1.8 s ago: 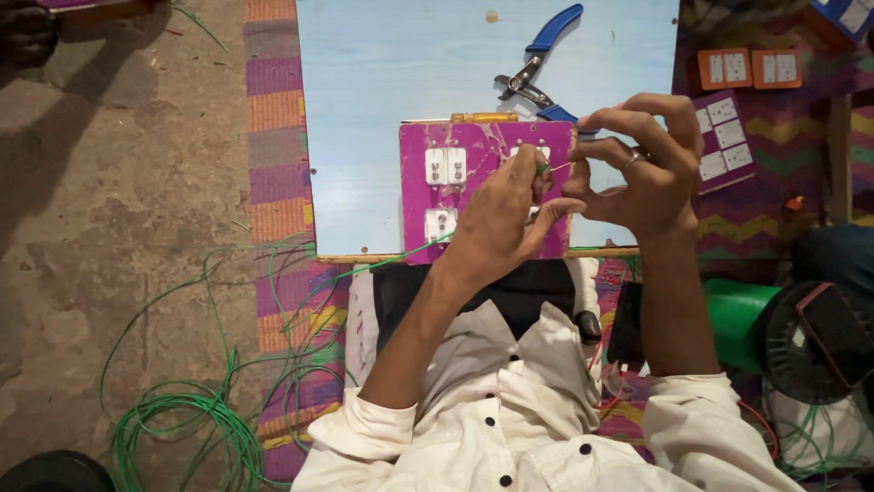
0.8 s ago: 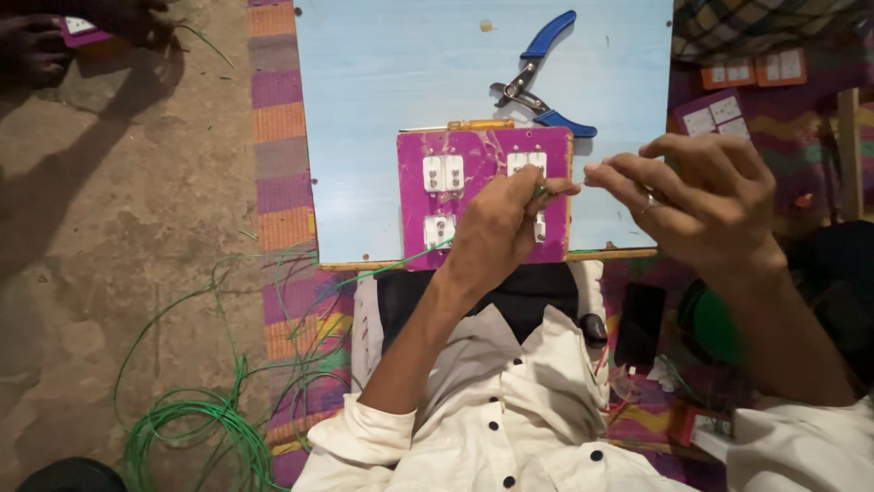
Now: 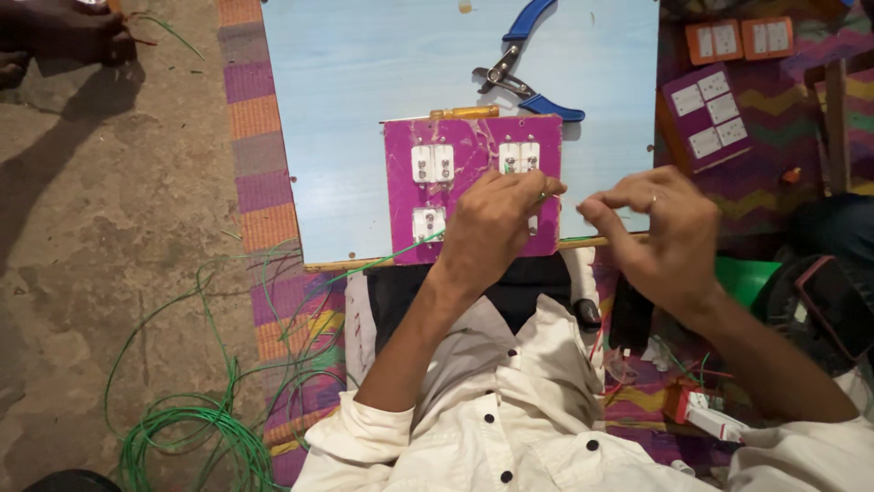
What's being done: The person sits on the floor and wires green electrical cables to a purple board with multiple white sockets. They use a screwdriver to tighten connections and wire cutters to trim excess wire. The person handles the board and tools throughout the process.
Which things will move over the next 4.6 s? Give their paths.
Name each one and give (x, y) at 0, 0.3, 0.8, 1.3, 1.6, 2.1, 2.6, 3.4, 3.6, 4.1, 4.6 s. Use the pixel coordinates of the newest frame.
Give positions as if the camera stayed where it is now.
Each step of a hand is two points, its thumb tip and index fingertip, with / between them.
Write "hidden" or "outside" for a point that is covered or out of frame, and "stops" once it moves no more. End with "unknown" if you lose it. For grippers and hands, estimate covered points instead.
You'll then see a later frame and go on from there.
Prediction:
yellow-handled screwdriver: (451, 113) (451, 113) (451, 113) (451, 113) (451, 113) (451, 113) (451, 113) (451, 108) (464, 109) (569, 185) (521, 186)
long green wire: (410, 247) (406, 248) (337, 286) (332, 278) (339, 278) (331, 280) (332, 278) (339, 274) (341, 273) stops
left hand: (536, 203)/(553, 190) (535, 193)/(548, 183) (465, 172)/(422, 189) (448, 177)/(393, 197) (447, 178)/(397, 195) (441, 173)/(399, 193) (441, 171)/(401, 192) (413, 169)/(385, 194) (442, 180)/(416, 176) (449, 157)/(417, 166) (433, 170)/(412, 167)
right hand: (590, 205)/(593, 204) (614, 208)/(606, 227) (445, 273)/(439, 258) (443, 306)/(429, 295) (489, 242)/(494, 232) (470, 232)/(483, 229) (464, 221)/(487, 228) (474, 98)/(470, 89) (486, 105)/(482, 89) (519, 182)/(527, 162) (481, 179)/(481, 160)

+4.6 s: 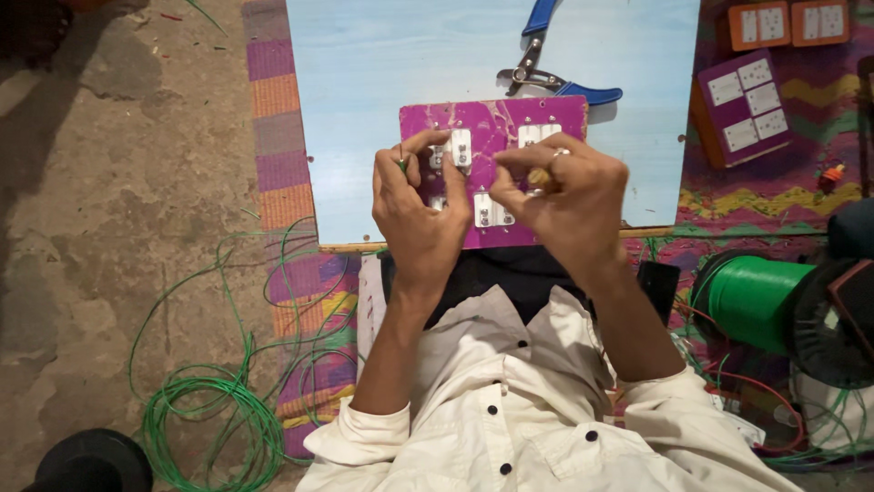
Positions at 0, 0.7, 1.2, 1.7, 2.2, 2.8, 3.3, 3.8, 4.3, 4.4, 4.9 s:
yellow-handled screwdriver: (538, 179) (516, 180) (513, 181) (547, 116) (465, 143) hidden hidden (619, 136) (580, 138) stops
long green wire: (355, 260) (352, 260) (353, 261) (354, 262) (350, 266) (348, 269) (350, 264) (391, 258) (399, 246) stops
short green jumper wire: (502, 156) (484, 153) (481, 157) (500, 162) stops
left hand: (447, 158)/(425, 155) (449, 160)/(433, 155) (448, 160)/(435, 149) (456, 158)/(434, 151) (448, 151)/(429, 151) (447, 149)/(423, 139) (450, 156)/(428, 149) (474, 179)/(479, 169) (498, 183)/(507, 140) stops
right hand: (497, 170)/(497, 150) (485, 164)/(489, 147) (491, 164)/(486, 151) (522, 117)/(536, 64) (455, 137)/(445, 122) (440, 140)/(414, 117) (433, 150)/(414, 100) (701, 168)/(717, 74) (582, 131)/(612, 101) stops

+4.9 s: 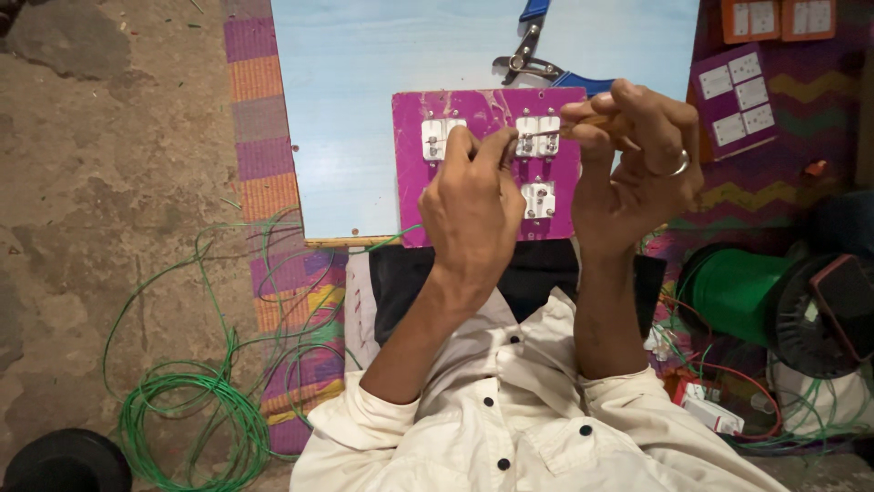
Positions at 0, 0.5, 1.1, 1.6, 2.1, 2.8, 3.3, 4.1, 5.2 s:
yellow-handled screwdriver: (587, 127) (597, 131) (580, 128) (576, 135) (568, 133) (574, 150) (520, 124) (448, 89) (448, 89)
blue-handled wire cutters: (534, 55) (534, 55) (534, 55) (534, 55) (534, 55) (534, 55) (534, 55) (576, 29) (520, 296)
long green wire: (396, 236) (402, 229) (399, 229) (402, 227) (401, 223) (406, 226) (369, 262) (352, 260) (379, 286)
cut length of green wire: hidden hidden hidden hidden hidden hidden (524, 191) (519, 190) (505, 193)
left hand: (501, 168)/(507, 132) (536, 153)/(528, 123) (535, 144)/(524, 126) (538, 146)/(525, 126) (539, 142)/(525, 120) (564, 159)/(528, 115) (474, 243)/(474, 216) (470, 215)/(461, 198) (495, 283)/(489, 263)
right hand: (583, 122)/(615, 89) (604, 123)/(642, 92) (616, 115)/(631, 79) (577, 148)/(620, 109) (591, 139)/(616, 95) (587, 139)/(618, 107) (524, 225)/(508, 197) (562, 64)/outside (509, 298)/(506, 255)

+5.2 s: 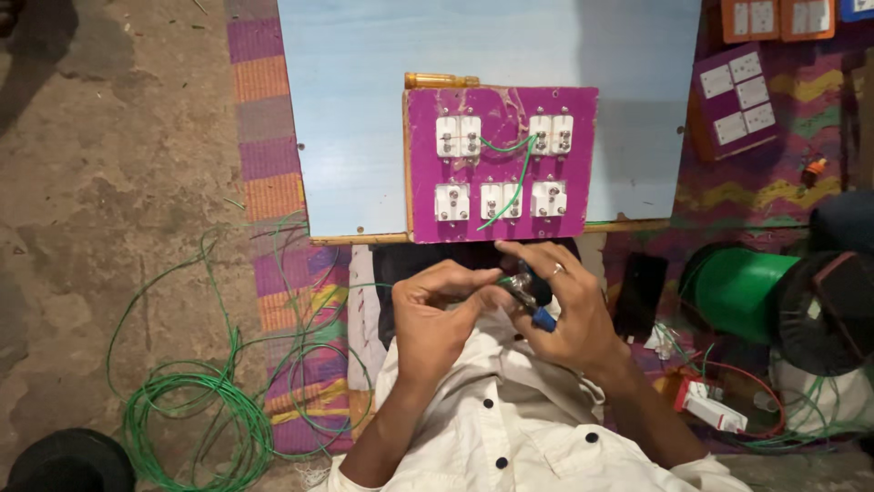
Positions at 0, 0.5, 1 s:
blue-handled wire cutters: (531, 295) (586, 279) (621, 200)
long green wire: (386, 284) (400, 274) (417, 246)
left hand: (505, 281)/(499, 261) (524, 281)/(482, 296) (570, 171)/(554, 153)
right hand: (519, 296)/(517, 253) (526, 306)/(547, 283) (590, 199)/(621, 146)

